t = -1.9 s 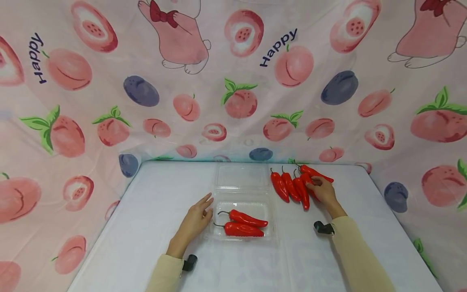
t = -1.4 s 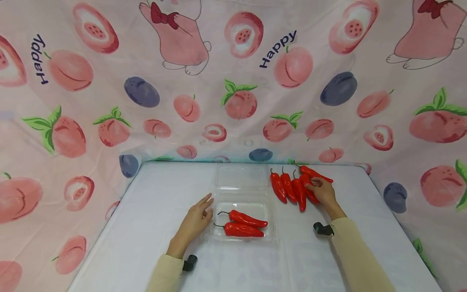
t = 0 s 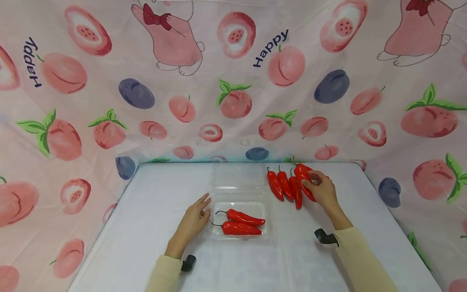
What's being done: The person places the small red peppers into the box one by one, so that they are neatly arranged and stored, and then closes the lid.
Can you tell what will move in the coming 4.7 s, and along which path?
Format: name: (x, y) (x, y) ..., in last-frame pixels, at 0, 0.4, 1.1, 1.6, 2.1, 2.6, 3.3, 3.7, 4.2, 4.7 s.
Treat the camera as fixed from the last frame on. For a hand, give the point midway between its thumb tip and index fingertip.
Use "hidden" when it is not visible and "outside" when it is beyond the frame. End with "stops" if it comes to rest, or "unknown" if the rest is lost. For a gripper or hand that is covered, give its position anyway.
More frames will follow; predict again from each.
red pepper: (305, 184) (300, 184) (290, 185) (284, 188) (276, 191) (269, 196) (260, 198) (253, 199) (249, 200) (247, 202)
right hand: (308, 176) (304, 176) (293, 178) (286, 181) (278, 187) (271, 190) (261, 193) (255, 195) (250, 196) (249, 199)

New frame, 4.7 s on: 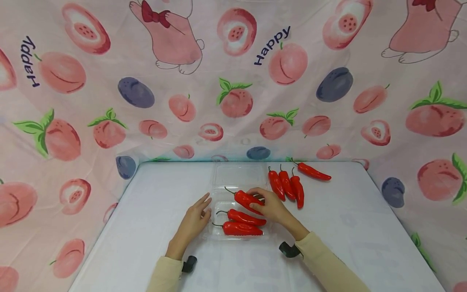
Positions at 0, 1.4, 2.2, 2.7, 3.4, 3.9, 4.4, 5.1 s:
right hand: (250, 199) (247, 206) (250, 199) (254, 193) (265, 187) (272, 186) (284, 184) (296, 183)

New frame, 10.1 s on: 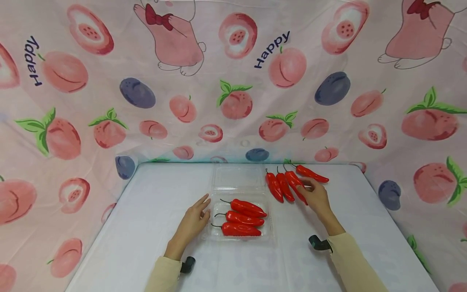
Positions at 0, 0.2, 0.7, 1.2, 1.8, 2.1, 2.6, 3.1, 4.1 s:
red pepper: (295, 186) (294, 186) (287, 186) (278, 188) (270, 191) (267, 193) (260, 194) (253, 196) (245, 203)
right hand: (300, 182) (299, 182) (292, 183) (284, 184) (276, 188) (272, 189) (265, 192) (259, 195) (249, 203)

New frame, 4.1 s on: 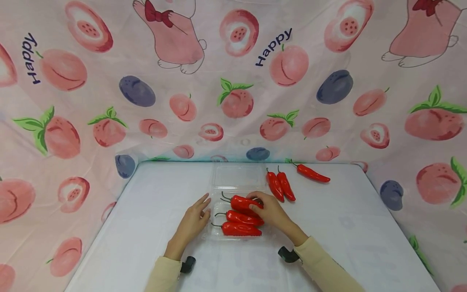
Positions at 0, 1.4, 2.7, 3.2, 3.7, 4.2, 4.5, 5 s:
right hand: (249, 203) (246, 208) (246, 204) (252, 199) (257, 195) (268, 189) (277, 185) (288, 179)

